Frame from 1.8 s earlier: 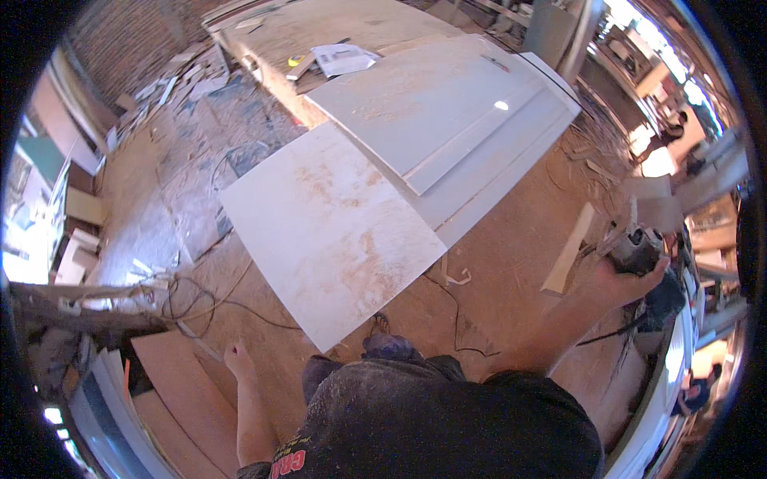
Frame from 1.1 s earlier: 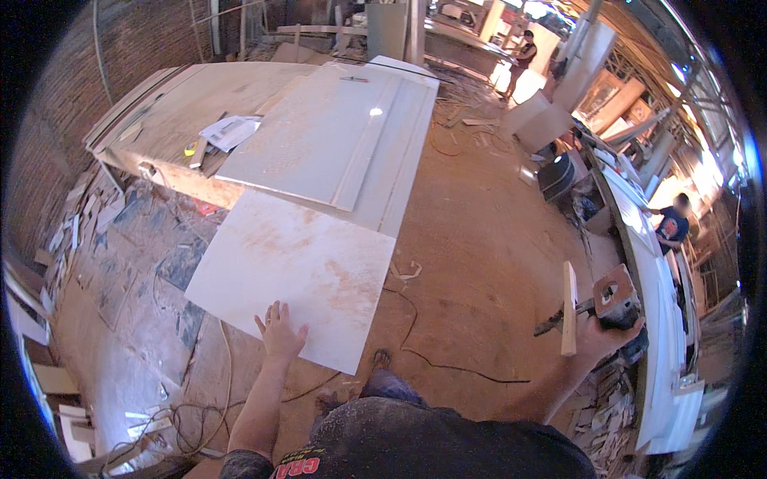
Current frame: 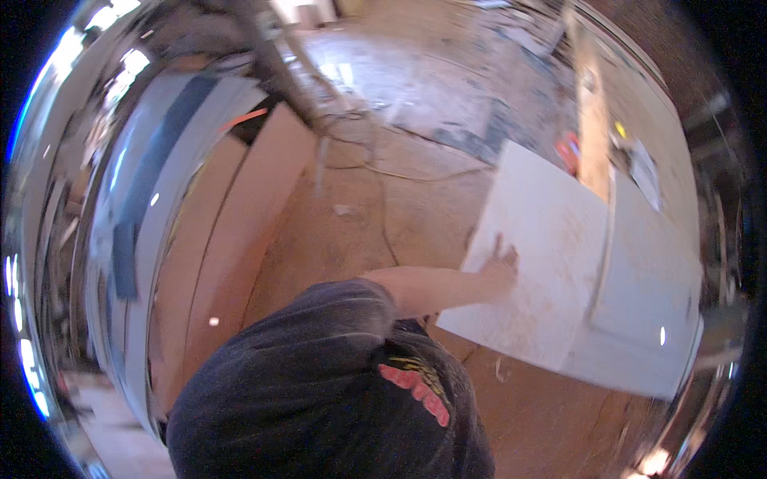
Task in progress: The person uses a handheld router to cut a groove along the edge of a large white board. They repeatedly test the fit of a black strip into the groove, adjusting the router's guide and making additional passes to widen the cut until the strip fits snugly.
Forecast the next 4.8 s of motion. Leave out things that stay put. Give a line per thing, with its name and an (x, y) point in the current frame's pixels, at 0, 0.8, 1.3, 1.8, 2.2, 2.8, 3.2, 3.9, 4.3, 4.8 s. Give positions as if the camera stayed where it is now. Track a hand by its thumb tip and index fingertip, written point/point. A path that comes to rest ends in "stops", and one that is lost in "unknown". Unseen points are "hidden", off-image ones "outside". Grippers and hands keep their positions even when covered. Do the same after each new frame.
dark blue handheld Bosch trim router: hidden outside outside outside (563, 472) (553, 452) (560, 443) (597, 390) (593, 379) (592, 378)
left hand: (502, 292)/(508, 265) (479, 295)/(504, 266) (540, 283)/(536, 281) (597, 381)/(603, 379) (565, 467)/(596, 461) (556, 444)/(585, 439) (565, 432)/(595, 424) (589, 280)/(611, 257) stops
right hand: outside outside outside (557, 452)/(560, 466) (560, 432)/(570, 448) (540, 456)/(562, 432) (547, 410)/(555, 426) (594, 367)/(603, 381) (590, 358)/(599, 373) (590, 359)/(599, 375)

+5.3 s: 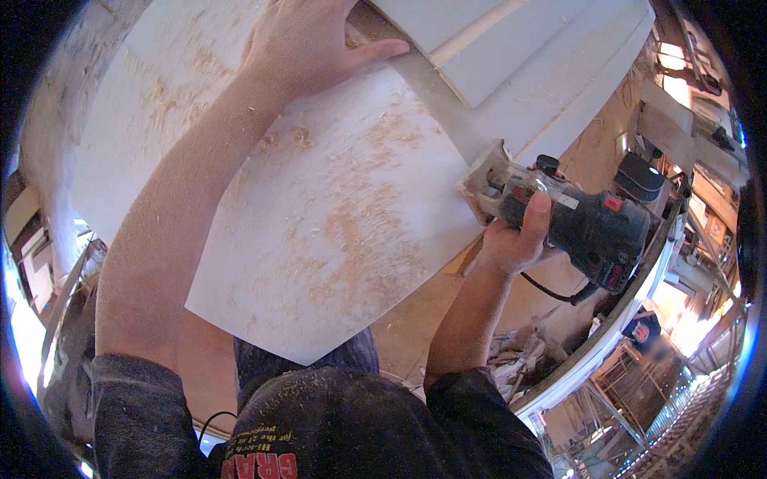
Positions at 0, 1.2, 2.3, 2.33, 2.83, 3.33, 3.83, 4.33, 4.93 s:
dark blue handheld Bosch trim router: (568, 220) (566, 220) (568, 220) (568, 220) (568, 221) (567, 219) (565, 210) (568, 193) (571, 216)
right hand: (542, 196)/(577, 184) (537, 196)/(579, 188) (531, 194)/(583, 190) (531, 194)/(583, 191) (529, 193)/(579, 192) (534, 191)/(578, 187) (531, 178)/(571, 178) (539, 164)/(570, 167) (529, 188)/(578, 185)

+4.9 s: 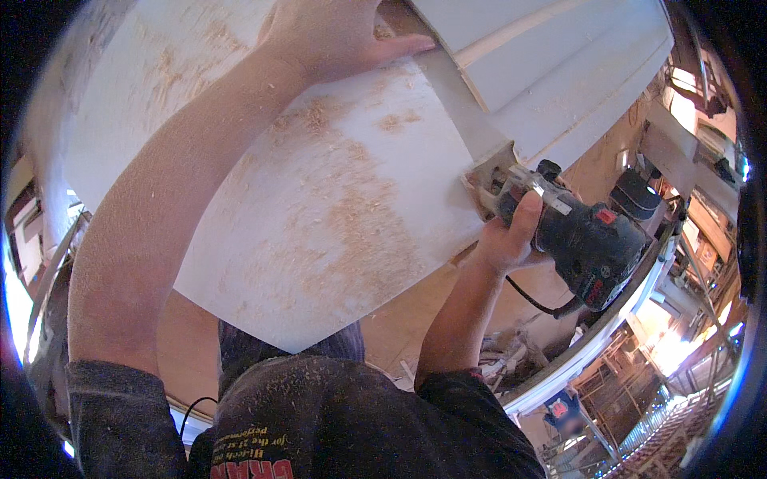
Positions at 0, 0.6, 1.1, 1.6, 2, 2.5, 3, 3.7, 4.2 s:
dark blue handheld Bosch trim router: (568, 225) (569, 222) (581, 199) (611, 154) (633, 129) (646, 105) (650, 81) (656, 70) (636, 71)
left hand: (418, 36)/outside (412, 45)/outside (411, 52)/outside (391, 49)/outside (392, 52)/outside (377, 49)/outside (353, 51)/outside (360, 40)/outside (549, 63)/outside
right hand: (530, 193)/(578, 195) (534, 185)/(575, 189) (553, 162)/(591, 173) (587, 121)/(618, 132) (613, 102)/(636, 117) (629, 81)/(646, 97) (633, 61)/(651, 80) (641, 51)/(656, 68) (625, 52)/(633, 57)

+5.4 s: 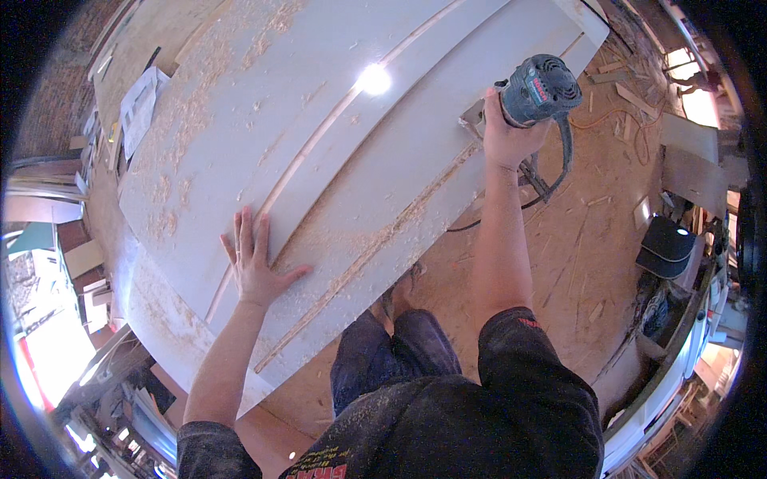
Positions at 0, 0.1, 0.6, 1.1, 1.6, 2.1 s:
dark blue handheld Bosch trim router: (529, 98) (535, 90) (561, 63) (560, 58) (530, 89) (580, 49)
left hand: (307, 269)/(264, 214) (306, 269)/(264, 214) (304, 269)/(263, 216) (312, 250)/(270, 198) (449, 124)/(452, 88) (454, 127)/(455, 92)
right hand: (490, 88)/(534, 86) (497, 82)/(541, 82) (528, 53)/(565, 57) (529, 51)/(554, 53) (504, 78)/(512, 69) (548, 38)/(567, 39)

